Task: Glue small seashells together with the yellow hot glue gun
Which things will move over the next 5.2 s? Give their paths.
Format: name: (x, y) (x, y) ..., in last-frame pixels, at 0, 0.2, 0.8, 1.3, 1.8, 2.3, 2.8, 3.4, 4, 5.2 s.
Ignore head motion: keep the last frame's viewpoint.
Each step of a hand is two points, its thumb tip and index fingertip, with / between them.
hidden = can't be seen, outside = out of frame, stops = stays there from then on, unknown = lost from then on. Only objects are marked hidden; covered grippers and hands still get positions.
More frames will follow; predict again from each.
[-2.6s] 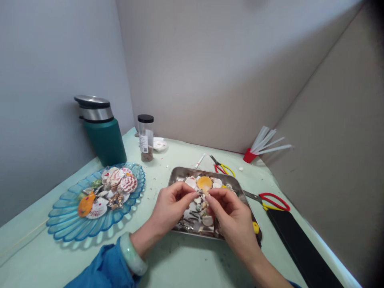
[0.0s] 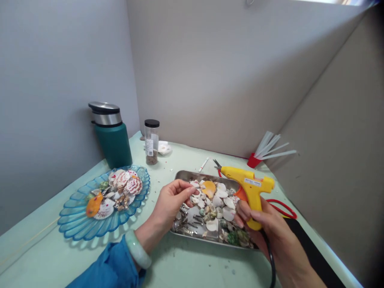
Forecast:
yellow hot glue gun: (250, 186) (246, 205) (226, 218) (226, 218) (226, 219) (226, 220) (224, 220) (224, 220) (238, 216) hidden
right hand: (251, 207)/(247, 211) (233, 217)/(231, 214) (224, 227)/(221, 215) (226, 227)/(221, 217) (226, 226)/(221, 218) (228, 226)/(221, 217) (226, 228)/(220, 218) (226, 227)/(220, 217) (233, 223)/(230, 212) (209, 203)/(208, 208)

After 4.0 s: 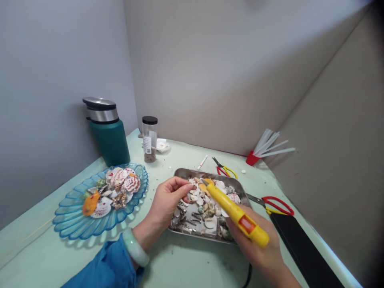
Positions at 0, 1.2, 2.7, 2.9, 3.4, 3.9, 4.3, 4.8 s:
yellow hot glue gun: (237, 214) hidden (258, 228) stops
small metal clip: (194, 186) (194, 185) (202, 194) (202, 195) (202, 196) hidden hidden hidden
left hand: (194, 185)/(191, 186) (194, 185)/(191, 187) (202, 195)/(198, 197) (203, 197)/(199, 199) (204, 198)/(200, 200) (205, 196)/(200, 199) (201, 192)/(197, 196) (206, 200)/(203, 201)
right hand: (232, 221)/(229, 210) (207, 201)/(206, 206) (214, 204)/(208, 196) (213, 203)/(206, 194) (212, 205)/(203, 195) (212, 204)/(206, 191) (213, 199)/(209, 194) (210, 198)/(209, 200)

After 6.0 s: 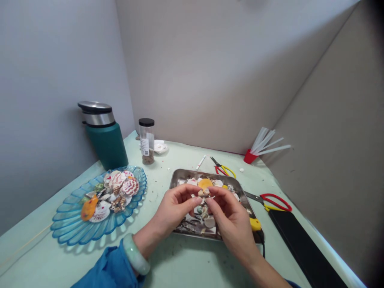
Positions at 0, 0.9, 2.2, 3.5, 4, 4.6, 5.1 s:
left hand: (205, 199)/(203, 192) (204, 200)/(203, 194) (204, 201)/(203, 195) (204, 200)/(201, 194) (203, 201)/(202, 196) (203, 201)/(200, 189) (204, 199)/(197, 201)

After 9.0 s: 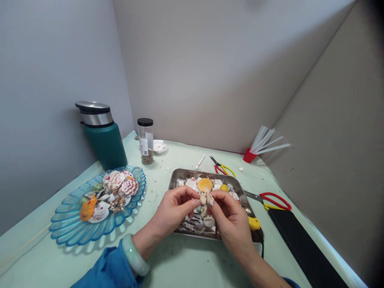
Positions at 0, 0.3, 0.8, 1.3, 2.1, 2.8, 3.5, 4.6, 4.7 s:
left hand: (206, 200)/(200, 201) (207, 201)/(201, 202) (207, 203)/(200, 202) (204, 205)/(200, 195) (203, 196)/(201, 192) (203, 199)/(200, 197) (204, 197)/(200, 193) stops
right hand: (209, 200)/(206, 200) (209, 199)/(206, 199) (207, 201)/(205, 203) (209, 202)/(206, 206) (204, 205)/(203, 192) (202, 209)/(200, 195) (203, 208)/(201, 195) (207, 205)/(203, 198) (208, 203)/(204, 198)

